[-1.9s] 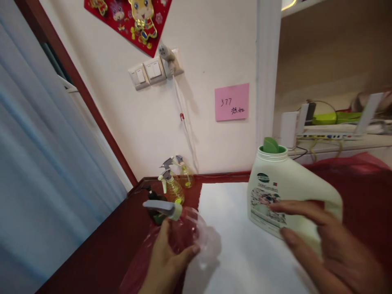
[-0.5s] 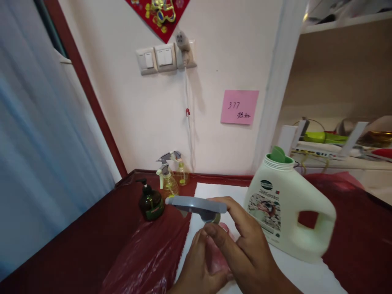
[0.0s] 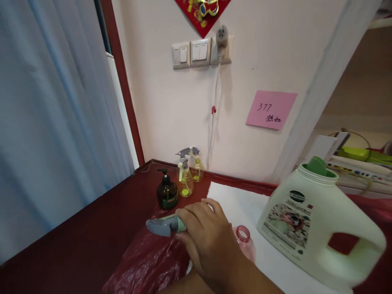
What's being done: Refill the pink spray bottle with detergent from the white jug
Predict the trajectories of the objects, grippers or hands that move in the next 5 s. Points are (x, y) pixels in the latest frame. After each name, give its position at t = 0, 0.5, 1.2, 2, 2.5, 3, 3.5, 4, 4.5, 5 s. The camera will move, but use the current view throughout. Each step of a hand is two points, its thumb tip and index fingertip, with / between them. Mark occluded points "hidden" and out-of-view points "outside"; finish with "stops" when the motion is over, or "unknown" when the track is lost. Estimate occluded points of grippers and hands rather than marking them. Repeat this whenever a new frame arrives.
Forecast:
grey trigger spray head: (167, 225) (338, 288) outside outside stops
white detergent jug: (315, 225) (315, 225) (315, 225) (309, 216) (317, 226) (332, 240) (341, 252) (334, 254) (333, 253) (328, 250)
right hand: (179, 228)/(174, 218) outside/(358, 273) outside (349, 211)/(343, 206) (336, 222)/(345, 210) (354, 262)/(350, 226) (375, 281)/(361, 236) (379, 286)/(357, 238) (370, 285)/(352, 239) (369, 282)/(345, 235)

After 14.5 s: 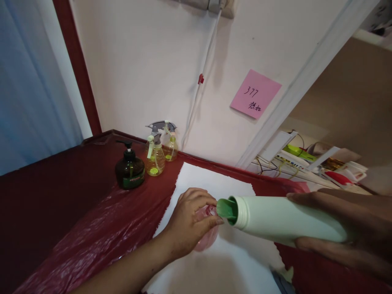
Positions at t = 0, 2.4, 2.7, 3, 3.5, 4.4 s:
pink translucent bottle: (206, 229) (211, 228) (212, 228) (213, 225) (211, 221) (209, 222)
grey trigger spray head: (284, 281) (284, 281) (284, 281) (284, 281) (284, 281) (291, 289)
white detergent jug: hidden (336, 212) (284, 190) (248, 183) stops
left hand: (225, 220)/(222, 209) (219, 212)/(218, 203) (216, 209)/(216, 202) (217, 209)/(216, 201) (214, 200)/(207, 191) (211, 206)/(207, 195)

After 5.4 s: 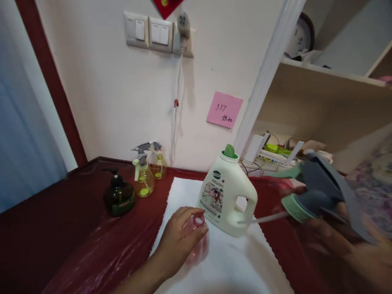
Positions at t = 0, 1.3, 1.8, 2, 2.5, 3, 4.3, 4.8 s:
grey trigger spray head: (322, 188) (204, 212) (198, 219) (194, 218) (196, 219) (195, 214) stops
left hand: (205, 225)/(205, 215) (204, 230)/(200, 209) (204, 230)/(203, 216) (203, 230)/(201, 214) (208, 228)/(200, 214) (208, 227)/(202, 217) (214, 234)/(203, 212) (214, 239)/(204, 209)
right hand: (296, 218)/(297, 193) (200, 223)/(200, 211) (210, 214)/(194, 206) (200, 217)/(188, 212) (202, 217)/(188, 214) (201, 214)/(195, 217) (202, 214)/(189, 210) (204, 216)/(190, 209)

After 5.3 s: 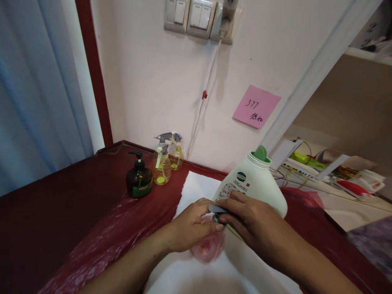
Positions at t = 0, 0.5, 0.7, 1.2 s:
left hand: (226, 231)/(227, 218) (224, 229)/(226, 219) (232, 239)/(228, 211) (228, 237)/(227, 213)

